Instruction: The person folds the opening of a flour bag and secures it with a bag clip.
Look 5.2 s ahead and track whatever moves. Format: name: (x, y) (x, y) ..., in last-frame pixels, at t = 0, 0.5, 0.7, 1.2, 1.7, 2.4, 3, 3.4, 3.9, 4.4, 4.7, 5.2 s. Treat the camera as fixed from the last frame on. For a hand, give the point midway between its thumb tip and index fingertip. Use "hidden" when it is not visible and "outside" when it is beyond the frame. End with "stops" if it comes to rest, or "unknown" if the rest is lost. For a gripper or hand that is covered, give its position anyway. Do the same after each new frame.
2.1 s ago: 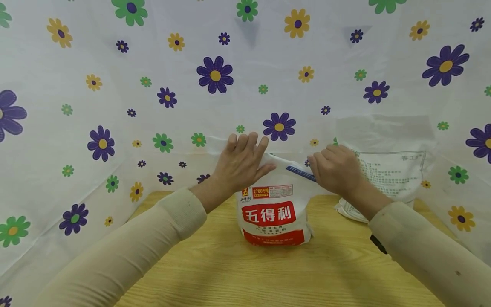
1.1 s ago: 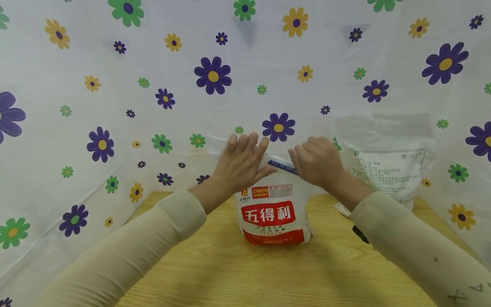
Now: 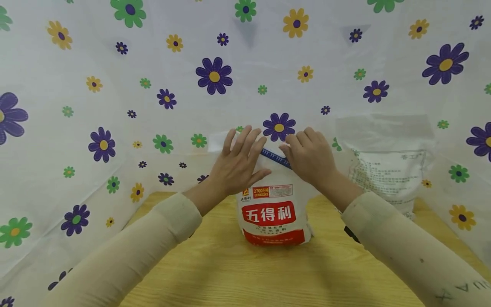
left hand: (258, 155) (250, 161) (246, 163) (232, 167) (226, 174) (225, 191) (242, 205) stops
right hand: (275, 146) (281, 150) (283, 151) (294, 165) (300, 174) (295, 198) (287, 210) (286, 212) (285, 211) (284, 209) (286, 211) (286, 205)

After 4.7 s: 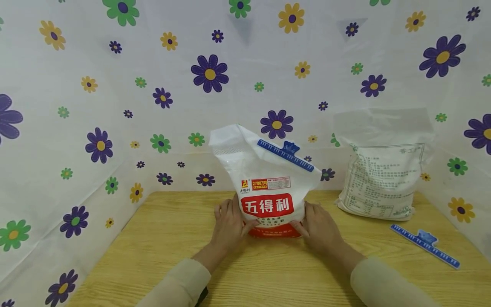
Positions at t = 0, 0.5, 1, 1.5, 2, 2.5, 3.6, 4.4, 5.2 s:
white flour bag with red label: (269, 188) (268, 187) (269, 187) (268, 187) (271, 183) (272, 181) (274, 176) (274, 172) (276, 166)
left hand: (243, 203) (243, 204) (243, 204) (244, 205) (246, 203) (246, 203) (246, 199) (248, 197) (249, 193)
right hand: (285, 208) (285, 203) (285, 209) (285, 209) (287, 206) (289, 204) (290, 203) (291, 200) (292, 197)

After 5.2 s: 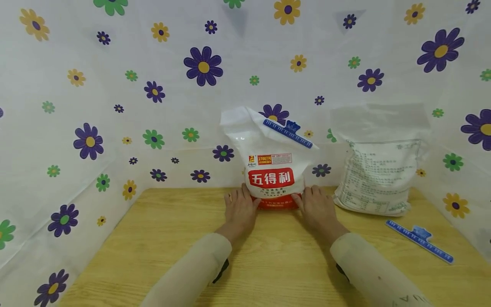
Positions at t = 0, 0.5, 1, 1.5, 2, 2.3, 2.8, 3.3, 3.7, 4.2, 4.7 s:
white bag with green print: (379, 160) (379, 160) (379, 160) (379, 160) (379, 160) (378, 162) (376, 169) (376, 171) (374, 174) (372, 177) (369, 179)
left hand: (245, 189) (248, 196) (254, 204) (257, 202) (272, 203) (284, 208) (281, 207) (287, 208) (290, 208) (294, 207) (296, 208)
right hand: (288, 194) (299, 192) (315, 195) (336, 181) (351, 168) (348, 171) (347, 171) (346, 173) (346, 177) (345, 180) (343, 181)

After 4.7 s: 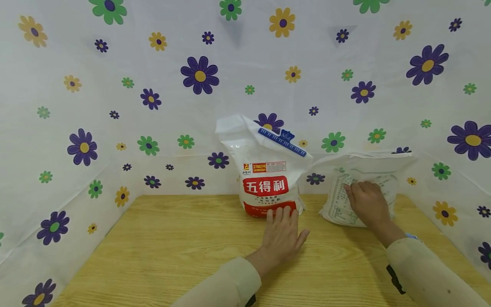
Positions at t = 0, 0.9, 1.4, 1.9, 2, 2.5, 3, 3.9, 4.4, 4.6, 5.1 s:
white bag with green print: (362, 188) (358, 191) (357, 192) (355, 194) (354, 194) (351, 196) (349, 197) (346, 195) stops
left hand: (290, 216) (297, 214) (297, 213) (300, 211) (300, 211) (299, 213) stops
right hand: (336, 190) (334, 193) (333, 195) (331, 197) (331, 197) (328, 200) (325, 203) (329, 202) (342, 196) (353, 193) (367, 184)

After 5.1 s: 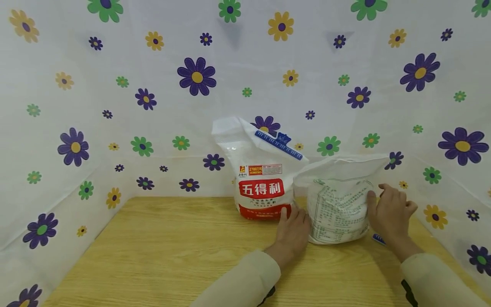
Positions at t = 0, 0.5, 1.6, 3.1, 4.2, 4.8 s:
white bag with green print: (341, 199) (341, 200) (336, 201) (329, 205) (320, 209) (314, 211)
left hand: (294, 219) (295, 218) (288, 220) (281, 224) (271, 226) (264, 227)
right hand: (362, 188) (355, 192) (351, 203) (346, 207) (338, 209) (332, 210)

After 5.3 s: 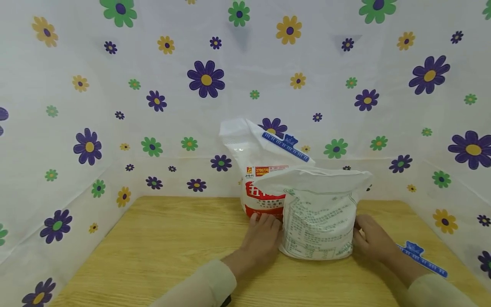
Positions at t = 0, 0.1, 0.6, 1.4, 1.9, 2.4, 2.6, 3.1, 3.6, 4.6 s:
white bag with green print: (319, 212) (319, 212) (319, 212) (319, 213) (319, 213) (313, 215) (312, 215) (307, 216) (301, 217) (291, 220)
left hand: (270, 225) (271, 225) (271, 225) (271, 225) (271, 225) (266, 225) (264, 226) (259, 227) (255, 227) (246, 228)
right hand: (337, 221) (337, 222) (337, 220) (335, 222) (334, 221) (330, 224) (329, 225) (325, 225) (321, 226) (311, 227)

